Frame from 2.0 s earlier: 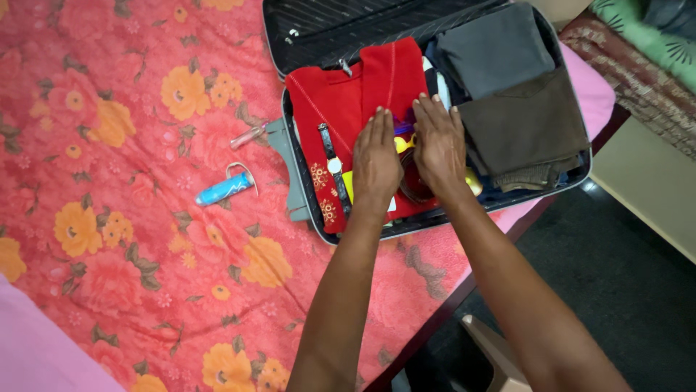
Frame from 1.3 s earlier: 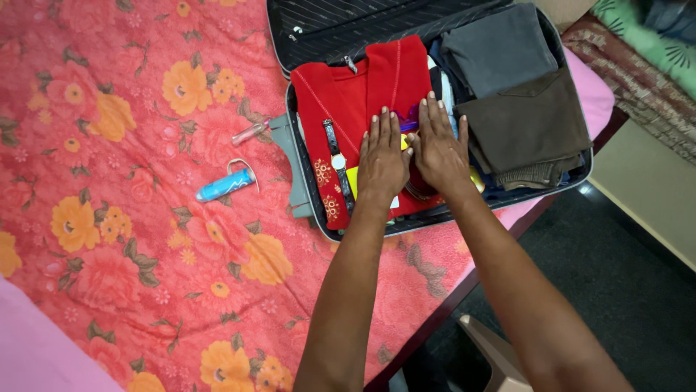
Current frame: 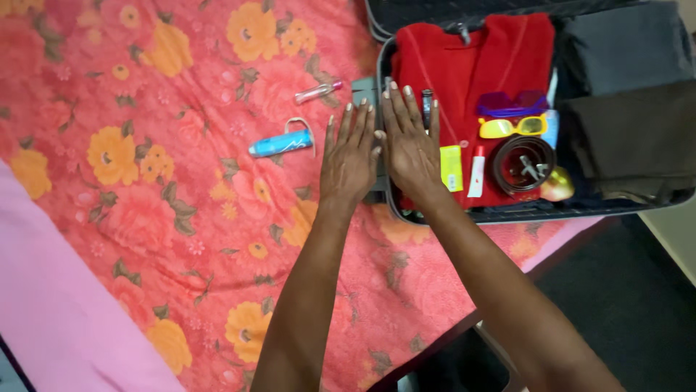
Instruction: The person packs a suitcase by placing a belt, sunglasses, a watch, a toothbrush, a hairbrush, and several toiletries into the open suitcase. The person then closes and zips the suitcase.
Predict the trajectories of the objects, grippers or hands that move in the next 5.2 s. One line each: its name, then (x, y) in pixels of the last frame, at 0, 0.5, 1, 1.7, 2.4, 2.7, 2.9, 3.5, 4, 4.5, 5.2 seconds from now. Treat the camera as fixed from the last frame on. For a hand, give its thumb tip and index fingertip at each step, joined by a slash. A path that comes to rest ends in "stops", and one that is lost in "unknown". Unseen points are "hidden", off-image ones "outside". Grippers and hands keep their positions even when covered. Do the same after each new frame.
white strap wristwatch: (301, 123) (301, 123) (301, 123) (301, 123) (301, 123) (306, 146) (327, 163) (331, 190) (334, 200) (333, 206) (325, 213)
left hand: (377, 149)/(369, 107) (318, 167)/(301, 134) (303, 186)/(292, 161) (319, 203)/(309, 177) (318, 208)/(309, 175) (319, 206)/(314, 177) (329, 203)/(322, 180) (341, 218)/(337, 188) (343, 218)/(333, 196) (341, 228)/(333, 215) (320, 215)/(325, 208)
right hand: (380, 132)/(388, 94) (311, 153)/(316, 125) (307, 185)/(305, 168) (321, 192)/(321, 185) (321, 203)/(314, 174) (322, 188)/(322, 163) (333, 203)/(348, 182) (349, 239)/(348, 218) (343, 239)/(342, 215) (343, 213)/(341, 210) (334, 208)/(331, 205)

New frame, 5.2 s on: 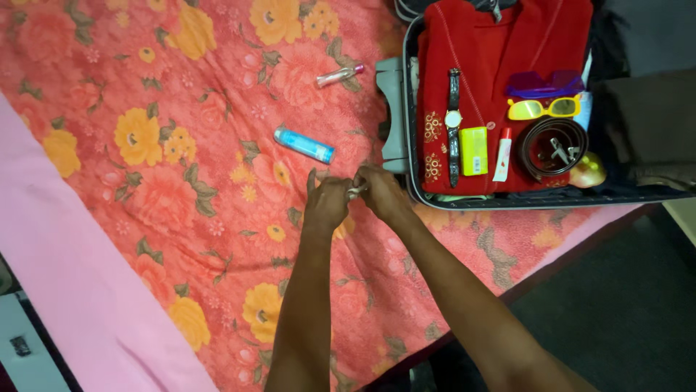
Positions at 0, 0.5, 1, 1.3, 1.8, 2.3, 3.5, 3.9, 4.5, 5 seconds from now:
white strap wristwatch: (353, 192) (366, 157) (415, 129) (447, 123) (477, 108) (485, 81) (466, 71) (466, 66) (456, 54) (469, 88)
black strap wristwatch: (452, 119) (452, 119) (452, 119) (452, 119) (452, 119) (452, 119) (447, 79) (451, 76) (442, 72) (448, 92)
left hand: (346, 194)/(352, 188) (364, 161)/(371, 146) (414, 132)/(417, 112) (443, 130)/(451, 106) (470, 118)/(464, 107) (486, 88)/(476, 71) (437, 32)/(447, 23) (445, 42)/(456, 14) (436, 66)/(439, 26) (441, 84)/(446, 41)
right hand: (362, 187)/(360, 183) (375, 153)/(378, 127) (428, 121)/(418, 102) (459, 117)/(466, 79) (484, 105)/(490, 61) (493, 74)/(479, 37) (477, 68)/(465, 29) (470, 70)/(470, 18) (463, 90)/(458, 59) (465, 91)/(459, 64)

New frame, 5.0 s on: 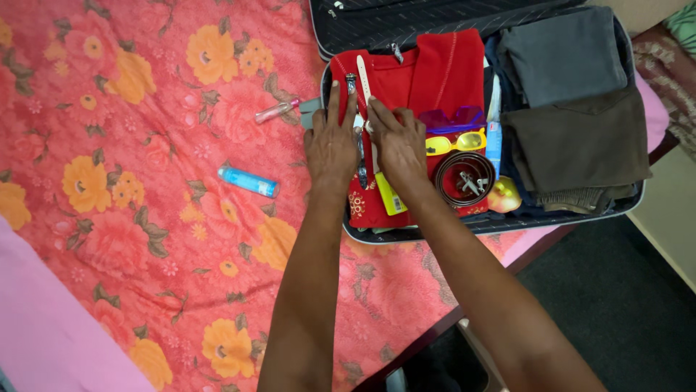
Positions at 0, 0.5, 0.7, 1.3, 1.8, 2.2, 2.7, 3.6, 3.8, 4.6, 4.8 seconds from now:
blue spray can: (248, 182) (248, 182) (248, 182) (248, 182) (248, 182) (248, 182) (243, 191) (265, 178) (281, 160) (504, 79) (497, 67)
left hand: (356, 130)/(353, 91) (366, 137)/(364, 100) (370, 142)/(365, 104) (370, 146)/(366, 109) (307, 171)/(297, 135) (271, 191)/(261, 164) (271, 205)/(253, 188) (268, 190)/(259, 175) (282, 176)/(273, 157) (498, 96)/(481, 60) (489, 94)/(476, 53)
right hand: (377, 137)/(370, 110) (369, 141)/(373, 101) (372, 145)/(375, 103) (373, 151)/(378, 110) (310, 171)/(304, 134) (272, 192)/(264, 163) (272, 206)/(265, 184) (277, 207)/(268, 171) (296, 198)/(291, 159) (504, 122)/(523, 73) (498, 102)/(518, 57)

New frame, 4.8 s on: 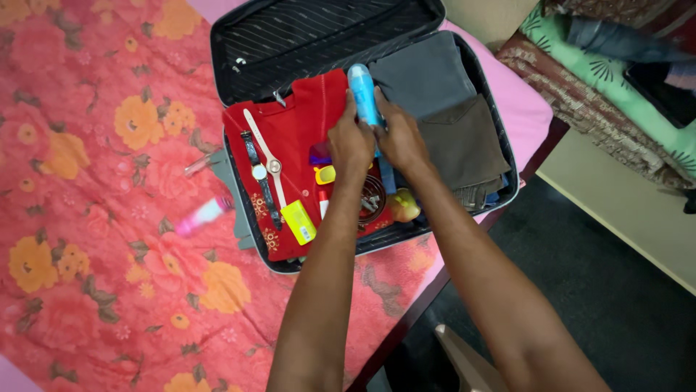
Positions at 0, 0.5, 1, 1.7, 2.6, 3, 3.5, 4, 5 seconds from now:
blue spray can: (364, 98) (361, 93) (358, 90) (361, 95) (373, 130) stops
small pink and white tube: hidden (223, 230) (223, 230) (223, 230) (223, 230) (223, 230) (223, 230) (223, 230) (245, 232)
left hand: (365, 121)/(346, 89) (365, 125)/(355, 100) (358, 130)/(358, 109) (367, 135)/(361, 108) (369, 145)/(363, 115) (342, 174)/(332, 139) (252, 236)/(237, 206) (200, 277)/(188, 255) (246, 267)/(240, 251)
right hand: (373, 127)/(379, 87) (370, 102)/(367, 91) (367, 113)/(362, 92) (373, 136)/(367, 113) (372, 148)/(372, 117) (344, 175)/(340, 139) (255, 238)/(246, 205) (211, 276)/(195, 252) (247, 264)/(237, 245)

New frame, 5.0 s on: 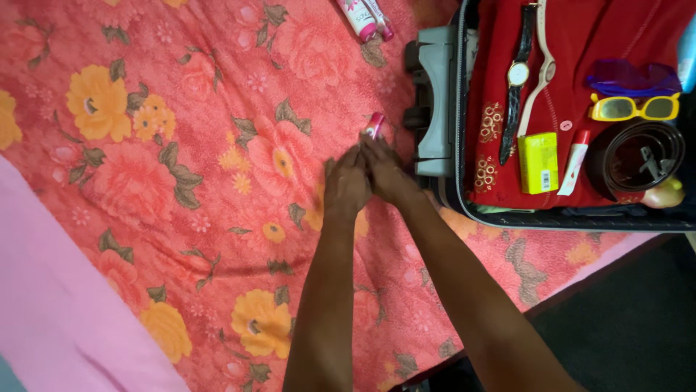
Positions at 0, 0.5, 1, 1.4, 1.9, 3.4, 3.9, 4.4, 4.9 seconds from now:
small pink and white tube: (373, 127) (366, 163) (360, 158) (358, 157) (371, 169) (592, 82) (581, 63) (595, 53) (594, 52)
left hand: (365, 172)/(363, 150) (363, 195)/(364, 182) (363, 171)/(361, 157) (359, 165)/(357, 170) (362, 170)/(364, 166) (584, 99)/(598, 53) (565, 78)/(576, 43) (587, 76)/(593, 53) (585, 73)/(570, 64)
right hand: (364, 169)/(359, 141) (374, 194)/(358, 184) (367, 174)/(361, 162) (368, 179)/(360, 170) (371, 176)/(375, 163) (605, 118)/(625, 70) (599, 95)/(617, 54) (591, 107)/(603, 73) (587, 127)/(599, 76)

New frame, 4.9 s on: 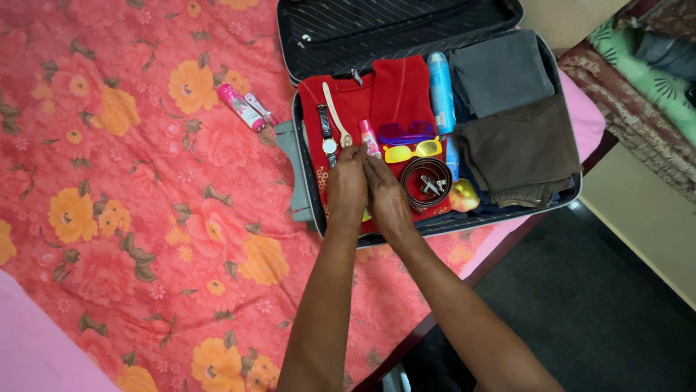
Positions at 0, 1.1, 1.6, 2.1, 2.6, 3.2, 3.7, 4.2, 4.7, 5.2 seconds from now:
small pink and white tube: (370, 140) (360, 157) stops
pink and white talc bottle: (241, 108) (241, 108) (241, 108) (241, 108) (241, 108) (236, 122) (247, 152) (243, 155) (233, 158) (239, 160)
left hand: (364, 155)/(362, 149) (319, 191)/(315, 162) (263, 217)/(252, 188) (250, 193)/(239, 168) (249, 170)/(245, 146) (251, 157)/(250, 136) (254, 175)/(261, 160) (250, 177)/(254, 159) (243, 161)/(239, 160) (243, 162)/(241, 148)
right hand: (373, 187)/(365, 158) (325, 199)/(321, 170) (262, 220)/(256, 191) (252, 194)/(245, 169) (260, 166)/(252, 147) (265, 156)/(260, 143) (270, 193)/(262, 184) (257, 179)/(253, 171) (241, 154)/(237, 141) (248, 173)/(242, 143)

